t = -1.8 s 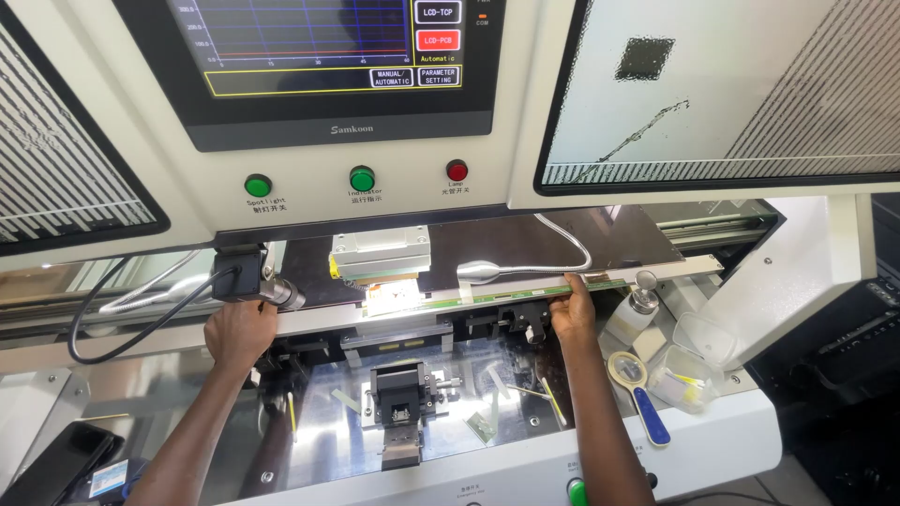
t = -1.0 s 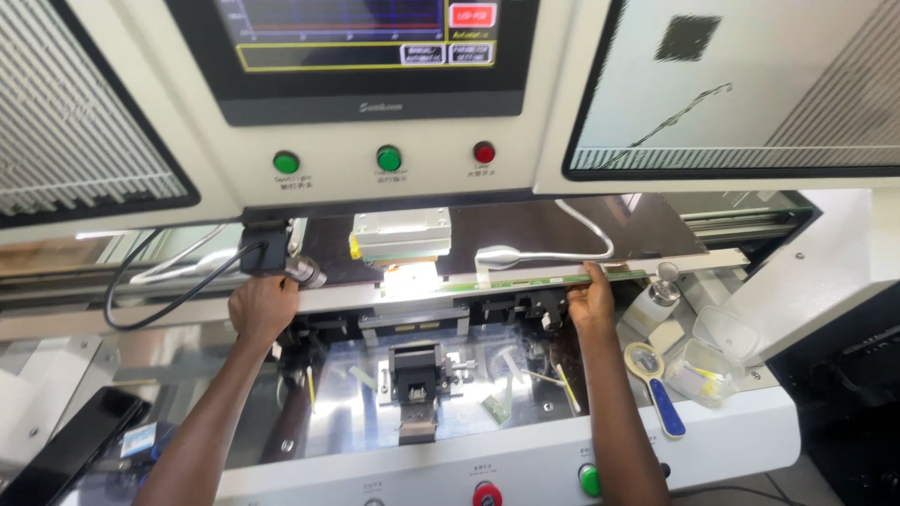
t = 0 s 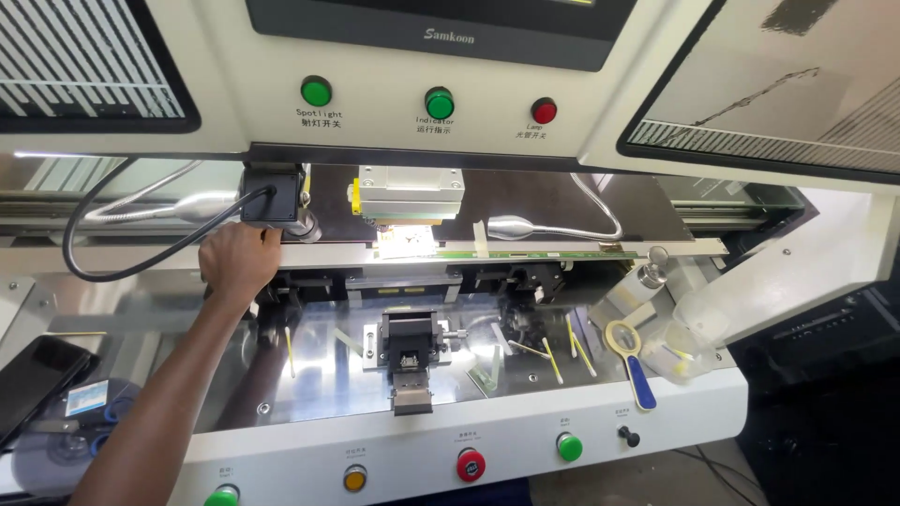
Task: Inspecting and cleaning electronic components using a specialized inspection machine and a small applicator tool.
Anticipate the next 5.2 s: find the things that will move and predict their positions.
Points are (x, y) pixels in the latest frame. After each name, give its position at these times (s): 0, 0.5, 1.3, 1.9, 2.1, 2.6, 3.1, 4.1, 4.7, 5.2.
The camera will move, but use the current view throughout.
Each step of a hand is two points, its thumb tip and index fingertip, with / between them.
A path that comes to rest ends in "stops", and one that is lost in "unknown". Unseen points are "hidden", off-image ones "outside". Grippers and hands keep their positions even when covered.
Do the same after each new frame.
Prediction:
small red and white printed card: (405, 242) (405, 242) (402, 242) (408, 280) (433, 287) (441, 313) (444, 313) (451, 313) stops
left hand: (264, 220)/(261, 258) (267, 215)/(262, 254) (271, 219)/(266, 245) (268, 221)/(264, 247) (270, 222)/(263, 250) (271, 219)/(259, 247) (263, 215)/(253, 240) (261, 214)/(257, 251) (265, 230)/(257, 243) (259, 230)/(256, 231)

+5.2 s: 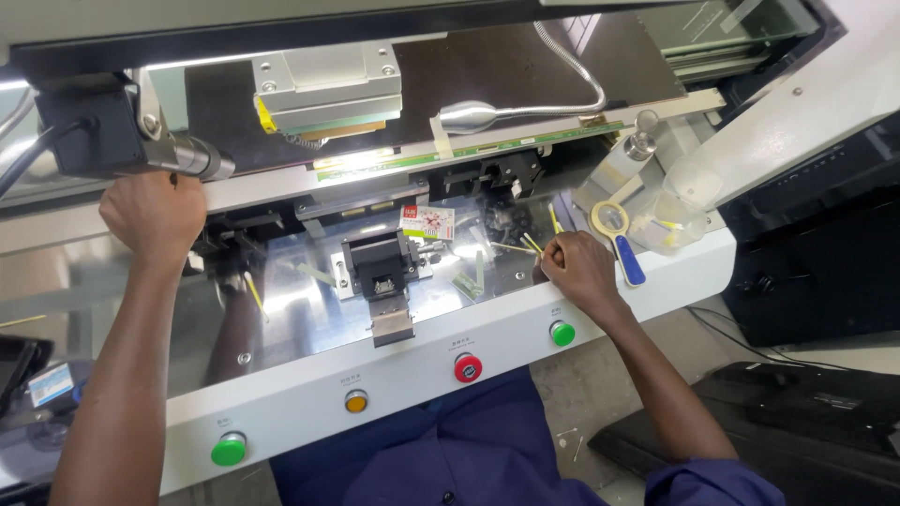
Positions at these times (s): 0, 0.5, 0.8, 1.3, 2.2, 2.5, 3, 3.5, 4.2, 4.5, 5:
yellow cotton swab: (536, 246) (670, 158) (666, 160) (580, 159) (342, 151) (341, 151) (309, 154) (311, 155) (457, 203) (512, 246) (473, 210)
left hand: (173, 173)/(170, 173) (169, 175)/(170, 193) (170, 176)/(171, 193) (172, 167)/(186, 197) (161, 154)/(171, 185) (159, 153)/(169, 183) (158, 155)/(168, 184) (167, 154)/(174, 189) (169, 158)/(170, 198) (167, 162)/(181, 207) (159, 161)/(175, 200)
right hand: (551, 255)/(551, 261) (667, 168)/(670, 148) (663, 165)/(662, 148) (594, 169)/(584, 157) (365, 153)/(349, 150) (362, 151)/(346, 151) (339, 160)/(326, 162) (333, 163)/(325, 164) (472, 205)/(456, 203) (526, 245)/(508, 239) (484, 214)/(479, 203)

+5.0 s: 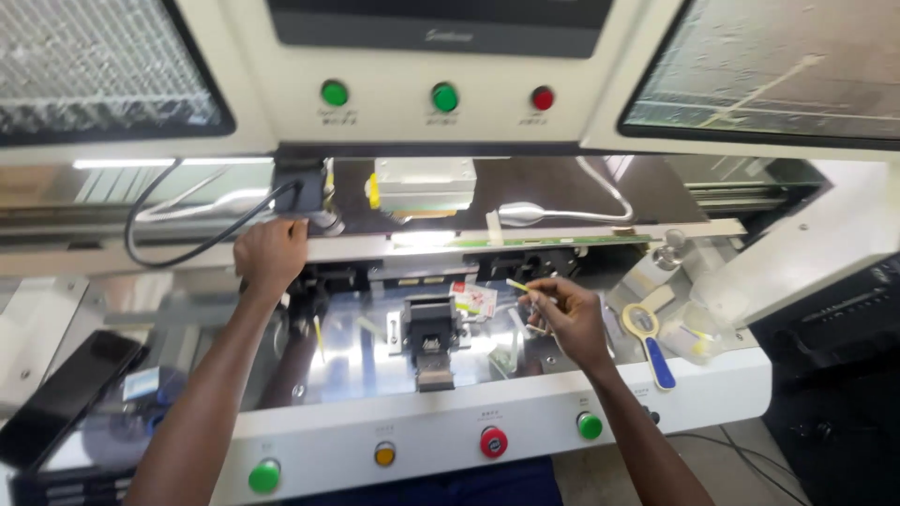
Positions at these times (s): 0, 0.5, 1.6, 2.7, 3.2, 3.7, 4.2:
yellow cotton swab: (522, 288) (439, 231) (431, 230) (463, 229) (508, 235) (608, 257) hidden
left hand: (287, 219)/(291, 248) (281, 219)/(288, 244) (283, 215)/(283, 252) (287, 209)/(288, 249) (286, 212)/(291, 244) (286, 199)/(288, 237) (284, 220)/(290, 247)
right hand: (531, 293)/(527, 284) (446, 234)/(439, 230) (438, 235)/(435, 235) (467, 234)/(459, 228) (516, 241)/(505, 227) (610, 243)/(600, 247) (592, 223)/(598, 240)

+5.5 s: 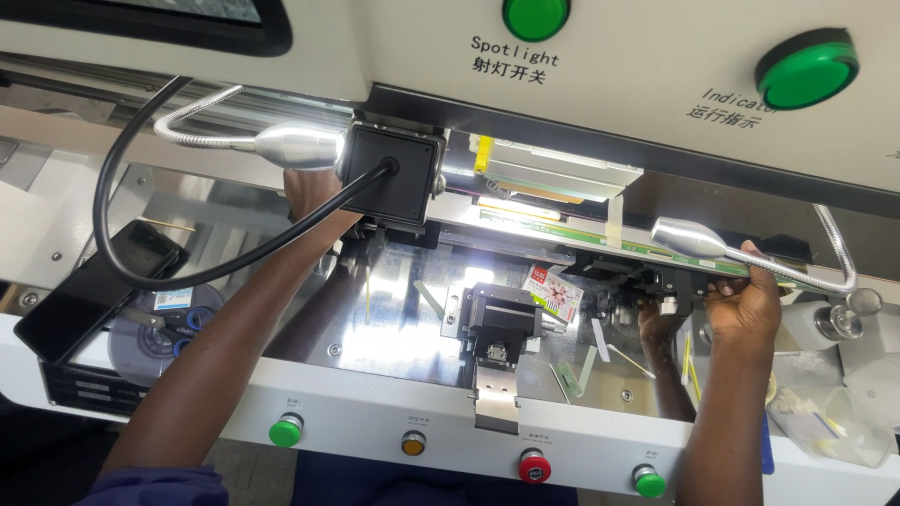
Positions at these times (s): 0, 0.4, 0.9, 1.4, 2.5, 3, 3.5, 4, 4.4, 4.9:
yellow cotton swab: hidden hidden hidden (754, 331) (498, 219) (502, 222) (508, 216) (512, 217) (517, 224) (531, 228)
left hand: (377, 173)/(339, 169) (377, 174)/(338, 164) (378, 168)/(340, 181) (374, 149)/(357, 191) (363, 153)/(351, 184) stops
right hand: (743, 246)/(749, 262) (744, 247)/(750, 261) (756, 243)/(756, 270) (751, 332)/(745, 329) (526, 245)/(515, 224) (533, 250)/(515, 227) (533, 247)/(514, 226) (541, 245)/(520, 222) (545, 253)/(525, 226) (556, 262)/(538, 234)

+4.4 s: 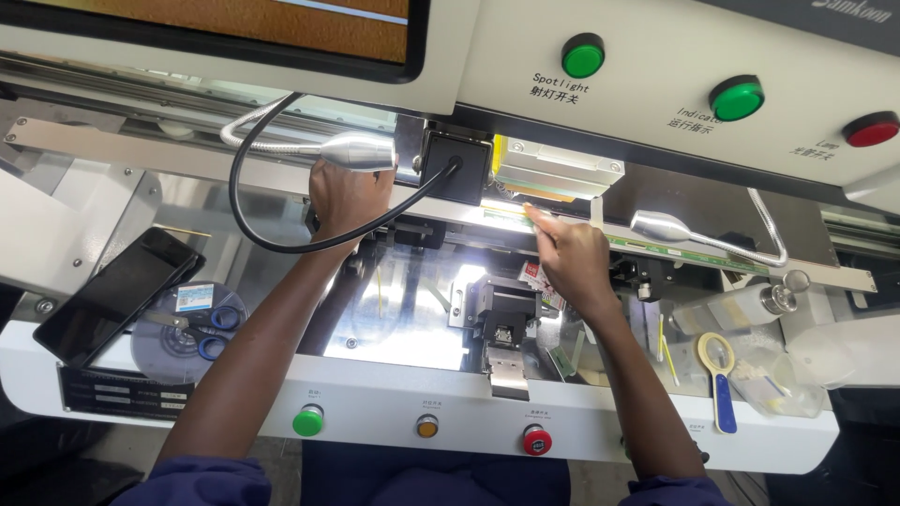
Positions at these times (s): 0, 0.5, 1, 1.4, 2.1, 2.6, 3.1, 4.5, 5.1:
yellow cotton swab: (516, 209) (529, 212) (532, 215) (509, 217) (720, 296) hidden hidden hidden hidden
left hand: (384, 157)/(370, 177) (385, 152)/(370, 178) (390, 158)/(369, 181) (391, 158)/(368, 186) (386, 152)/(375, 203) (373, 154)/(367, 195) (362, 174)/(356, 201) (366, 171)/(357, 202) (375, 167)/(358, 203)
right hand: (540, 233)/(523, 212) (551, 239)/(535, 218) (552, 241)/(535, 218) (535, 241)/(520, 219) (735, 288)/(717, 284) (711, 241)/(697, 243) (695, 246)/(701, 262) stops

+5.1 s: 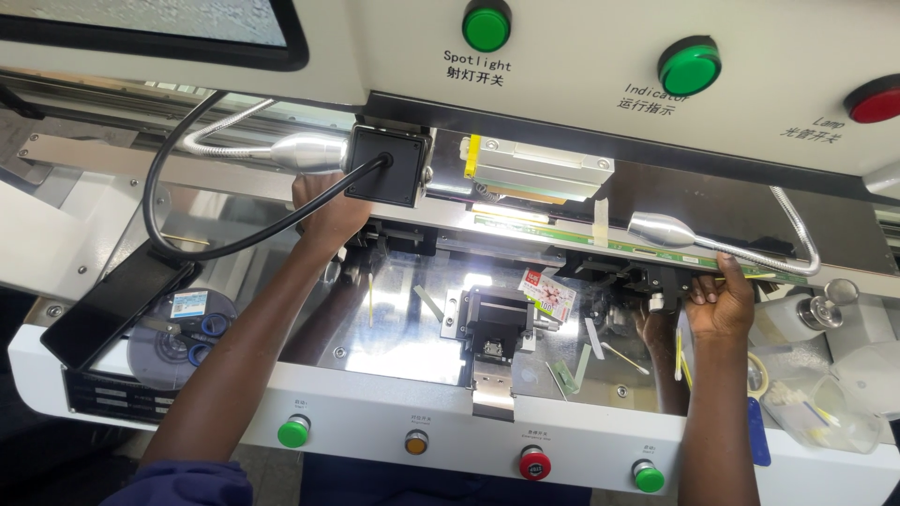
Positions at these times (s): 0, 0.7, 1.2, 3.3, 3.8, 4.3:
dark LCD panel with green circuit strip: (655, 200) (654, 196) (664, 191) (629, 188) stops
right hand: (718, 255)/(725, 268) (724, 249)/(721, 266) (739, 248)/(730, 263) unknown

